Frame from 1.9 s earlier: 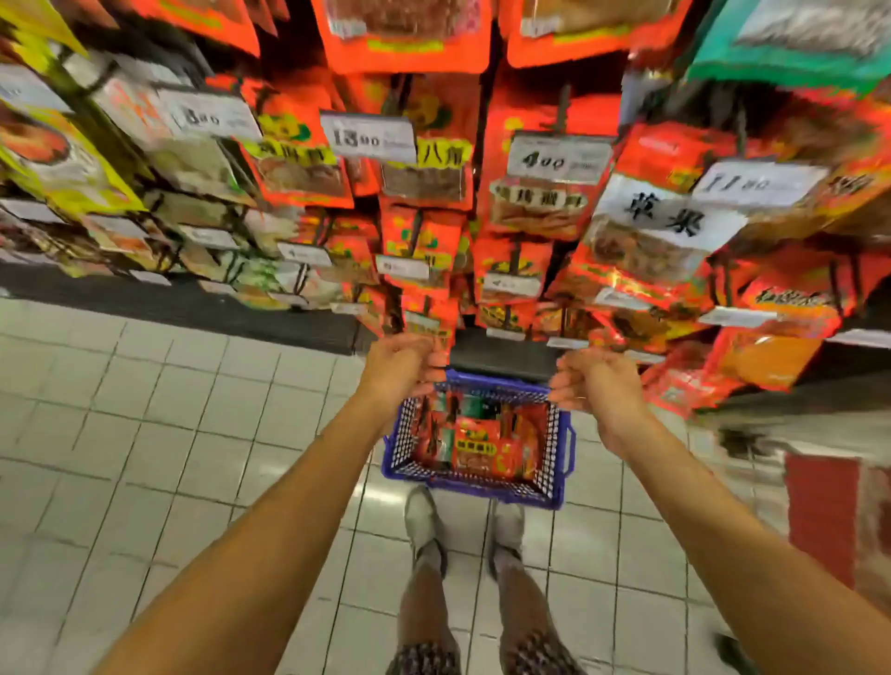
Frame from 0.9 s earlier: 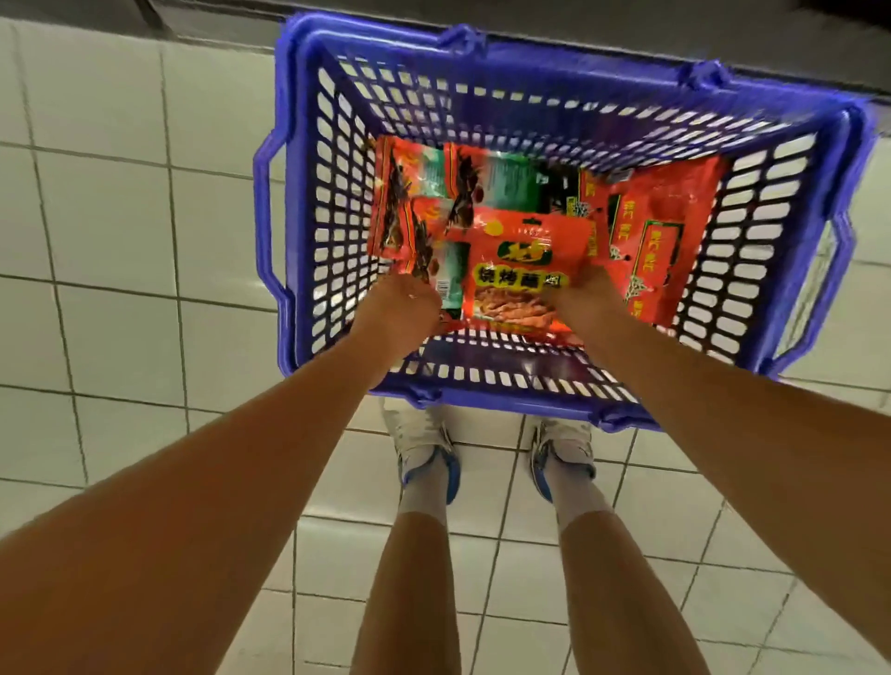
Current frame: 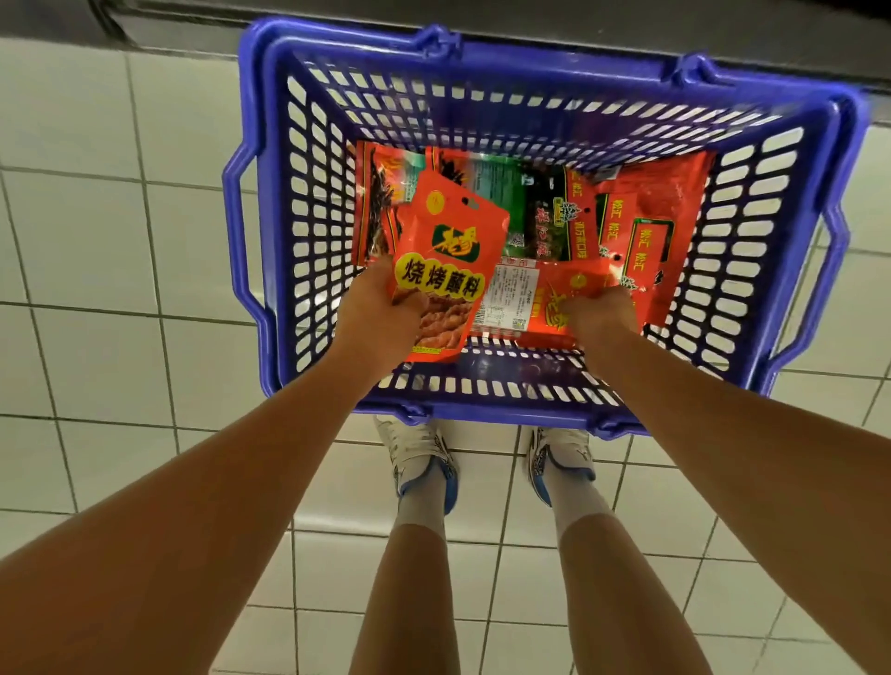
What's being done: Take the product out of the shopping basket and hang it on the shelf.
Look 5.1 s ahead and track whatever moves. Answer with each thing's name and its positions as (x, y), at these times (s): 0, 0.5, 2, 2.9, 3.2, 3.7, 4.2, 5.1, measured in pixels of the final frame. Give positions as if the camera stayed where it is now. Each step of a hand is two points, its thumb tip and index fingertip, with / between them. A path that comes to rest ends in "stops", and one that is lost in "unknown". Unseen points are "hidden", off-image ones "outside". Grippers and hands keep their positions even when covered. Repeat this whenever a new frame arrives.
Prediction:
orange barbecue seasoning packet: (445, 267) (464, 277) hidden hidden hidden hidden hidden hidden
orange barbecue seasoning packet: (543, 301) (516, 324) hidden hidden hidden hidden hidden hidden
left hand: (416, 294)/(422, 274) (436, 343)/(439, 303) unknown
right hand: (566, 304)/(584, 294) (541, 314)/(537, 303) unknown

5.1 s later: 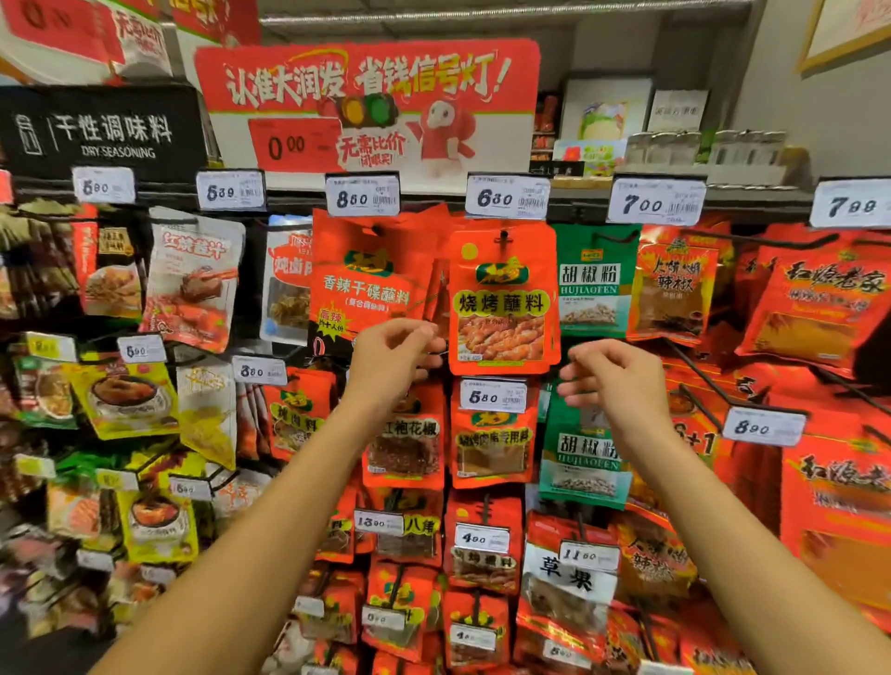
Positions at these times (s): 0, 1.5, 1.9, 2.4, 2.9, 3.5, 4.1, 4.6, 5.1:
orange barbecue seasoning packet: hidden outside outside outside outside outside outside (412, 548) (477, 392)
red chili powder packet with flame print: hidden outside outside outside outside outside outside (543, 592) (618, 414)
left hand: (427, 332)/(438, 334) outside outside outside outside outside outside (406, 522)/(421, 526) (482, 346)/(472, 338)
right hand: (578, 354)/(567, 364) outside outside outside outside outside outside (568, 545)/(568, 533) (651, 329)/(646, 344)

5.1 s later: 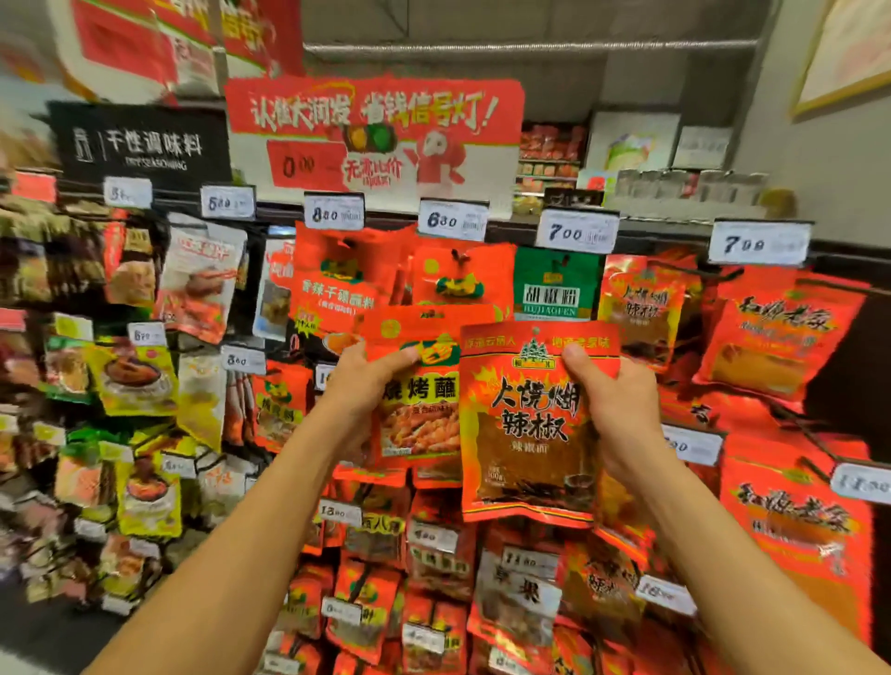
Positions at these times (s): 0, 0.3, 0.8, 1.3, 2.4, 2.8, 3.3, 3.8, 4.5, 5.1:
orange barbecue seasoning packet: (416, 392) (434, 346) (450, 317) (466, 317) (463, 303) (463, 317) stops
red chili powder packet with flame print: (536, 422) (541, 385) (540, 379) (548, 378) (564, 403) (619, 392) (708, 368) (705, 369) (672, 334) (669, 340)
left hand: (420, 352)/(416, 345) (431, 292)/(430, 295) (439, 266)/(439, 271) (446, 251)/(435, 261) (470, 347)/(468, 340) (603, 310)/(604, 316) (700, 273)/(690, 300) (688, 278)/(679, 295) (647, 321)/(644, 334) (632, 327)/(616, 322)
right hand: (564, 347)/(558, 359) (570, 318)/(567, 328) (569, 310)/(569, 319) (576, 309)/(574, 324) (597, 334)/(598, 342) (659, 326)/(661, 328) (770, 291)/(762, 307) (751, 290)/(765, 306) (708, 329)/(727, 342) (729, 339)/(722, 341)

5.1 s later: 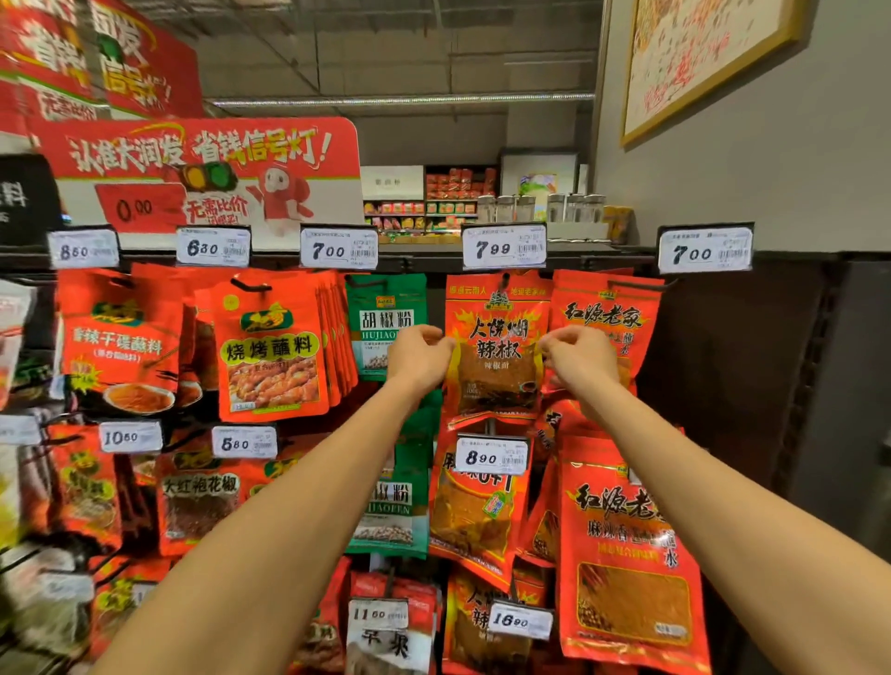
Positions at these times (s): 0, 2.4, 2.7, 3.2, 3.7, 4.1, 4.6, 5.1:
red chili powder packet with flame print: (496, 348) hidden hidden hidden hidden hidden hidden (428, 379)
red chili powder packet with flame print: hidden outside outside outside outside outside outside (200, 598)
red chili powder packet with flame print: hidden outside outside outside outside outside outside (386, 611)
left hand: (450, 338)/(441, 335) outside outside outside outside outside outside (201, 614)/(204, 586)
right hand: (544, 340)/(540, 343) outside outside outside outside outside outside (381, 572)/(376, 571)

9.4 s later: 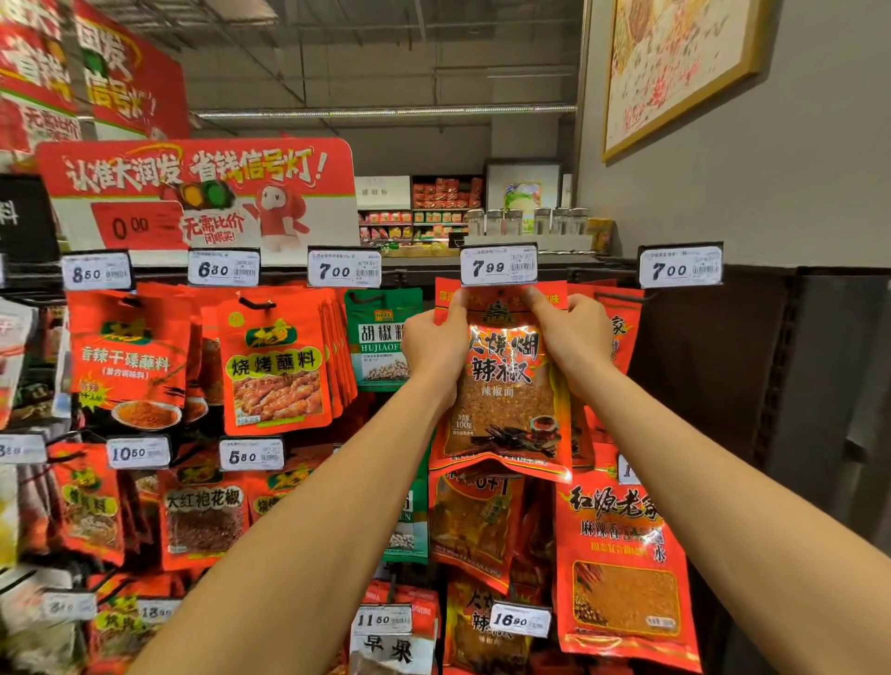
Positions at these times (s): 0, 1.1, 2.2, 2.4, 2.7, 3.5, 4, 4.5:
red chili powder packet with flame print: (503, 380) (505, 377) (490, 357) (491, 353) (491, 348) (495, 353) (491, 361) (491, 361)
left hand: (457, 289)/(461, 328) (469, 364)/(469, 379) (465, 329)/(455, 340) (459, 321)/(458, 342) (459, 317)/(462, 335) (455, 323)/(457, 344) (420, 363)/(430, 370) (272, 596)/(283, 605)
right hand: (527, 281)/(556, 319) (533, 350)/(543, 373) (518, 337)/(533, 348) (518, 331)/(532, 346) (515, 326)/(522, 335) (525, 329)/(528, 336) (546, 357)/(539, 360) (436, 612)/(421, 625)

